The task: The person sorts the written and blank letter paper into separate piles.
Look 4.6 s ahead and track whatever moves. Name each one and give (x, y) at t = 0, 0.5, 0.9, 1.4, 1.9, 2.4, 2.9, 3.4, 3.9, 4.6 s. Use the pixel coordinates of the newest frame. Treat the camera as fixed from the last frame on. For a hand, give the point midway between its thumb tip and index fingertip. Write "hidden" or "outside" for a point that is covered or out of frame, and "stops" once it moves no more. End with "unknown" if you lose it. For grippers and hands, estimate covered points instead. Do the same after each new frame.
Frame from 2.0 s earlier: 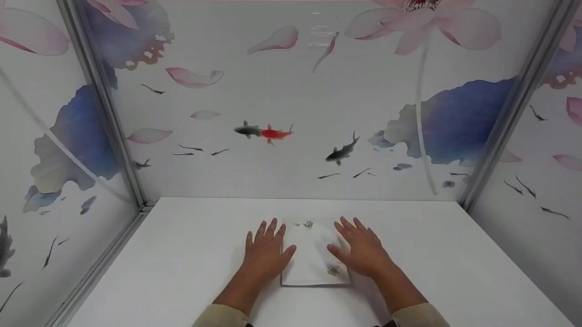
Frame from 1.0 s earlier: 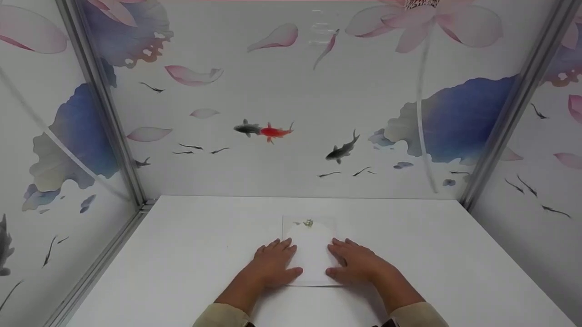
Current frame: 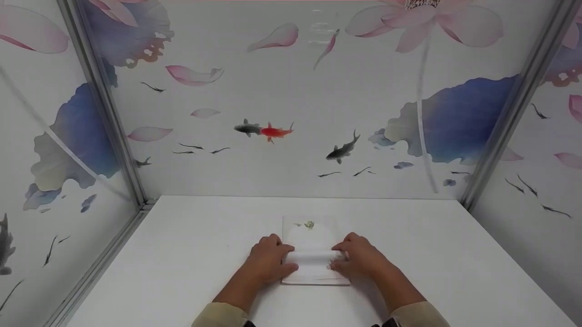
blank floral letter paper: (313, 249) (314, 249) (314, 249) (315, 242) (341, 238) (370, 242) (387, 245) (388, 255) stops
left hand: (300, 257) (298, 253) (290, 245) (291, 241) (315, 239) (343, 247) (359, 253) (360, 259) (360, 257) (319, 235)
right hand: (334, 258) (336, 254) (345, 245) (348, 239) (372, 236) (402, 240) (417, 244) (417, 253) (419, 248) (371, 232)

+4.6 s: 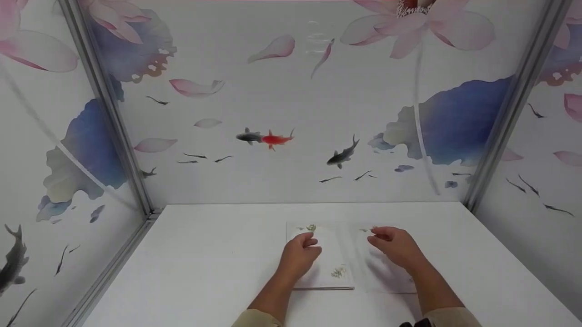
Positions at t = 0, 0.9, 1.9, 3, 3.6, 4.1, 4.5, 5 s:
blank floral letter paper: (319, 254) (319, 254) (315, 256) (314, 255) (315, 256) (314, 250) (330, 245) (360, 248)
left hand: (321, 240) (296, 243) (304, 268) (304, 264) (292, 249) (290, 249) (305, 246) (334, 251)
right hand: (373, 235) (336, 245) (335, 269) (334, 266) (344, 250) (347, 247) (363, 243) (393, 242)

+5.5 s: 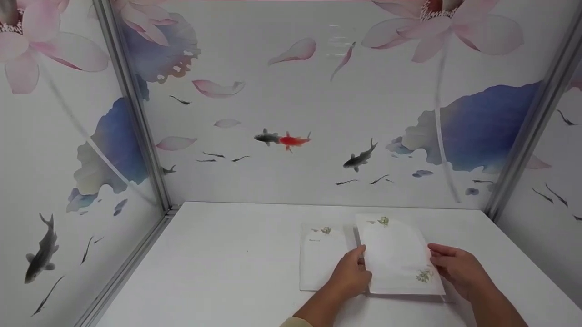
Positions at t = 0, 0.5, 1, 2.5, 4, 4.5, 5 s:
blank floral letter paper: (397, 253) (407, 261) stops
left hand: (372, 259) (384, 265) (385, 265) (301, 234) (318, 268) (317, 266) (306, 252)
right hand: (431, 251) (441, 256) (439, 253) (360, 233) (354, 270) (354, 267) (364, 255)

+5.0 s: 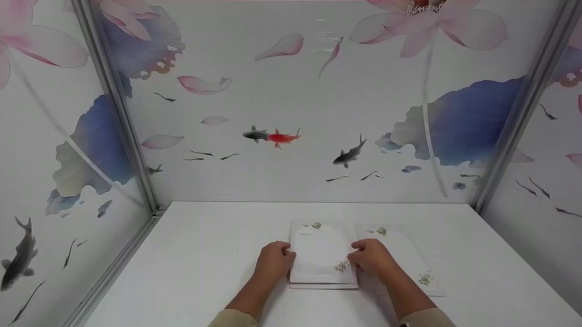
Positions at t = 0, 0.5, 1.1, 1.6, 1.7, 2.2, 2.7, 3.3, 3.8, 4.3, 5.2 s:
written floral letter paper: (322, 251) (317, 243) (283, 243) (259, 247) (256, 249) (249, 253) (242, 255) stops
left hand: (297, 249) (292, 246) (256, 245) (231, 252) (228, 254) (220, 257) (219, 259) (248, 244) (292, 239) (307, 245) (316, 268)
right hand: (354, 251) (350, 248) (315, 246) (290, 251) (287, 252) (279, 256) (279, 257) (300, 248) (345, 241) (352, 247) (343, 272)

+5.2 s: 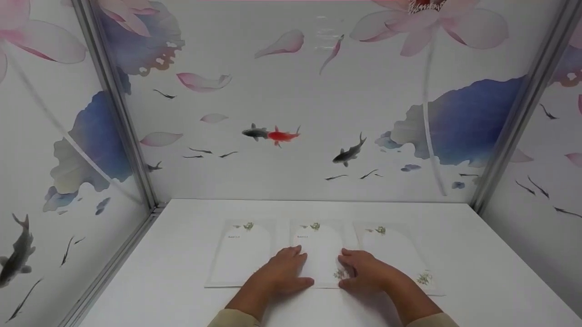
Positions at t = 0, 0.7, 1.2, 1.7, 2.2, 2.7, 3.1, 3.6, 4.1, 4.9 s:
written floral letter paper: (321, 253) (321, 253) (320, 252) (318, 247) (316, 243) (301, 241) (275, 242) (250, 250) (247, 252) (243, 253)
left hand: (315, 267) (315, 266) (310, 258) (294, 246) (292, 244) (277, 239) (250, 241) (227, 247) (222, 250) (232, 240)
right hand: (342, 270) (341, 269) (343, 264) (351, 251) (349, 250) (335, 245) (307, 247) (283, 253) (271, 261) (280, 251)

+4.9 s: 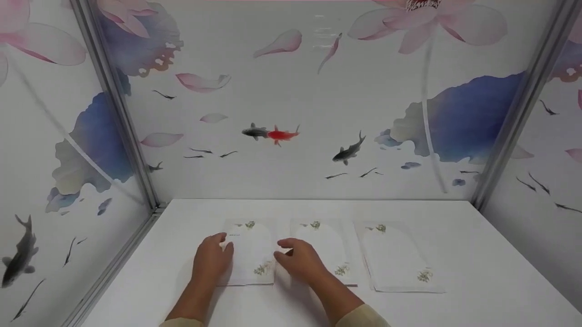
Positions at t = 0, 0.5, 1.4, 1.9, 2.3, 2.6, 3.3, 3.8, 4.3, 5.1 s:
blank floral letter paper: (322, 252) (322, 252) (322, 252) (321, 252) (321, 251) (322, 251) (325, 253) (324, 248) (347, 245) (393, 245)
left hand: (233, 239) (278, 234) (313, 255) (313, 264) (313, 262) (313, 261) (299, 246) (298, 246) (319, 244) (366, 259)
right hand: (280, 249) (323, 239) (339, 255) (339, 266) (340, 261) (341, 260) (354, 244) (357, 242) (379, 240) (427, 244)

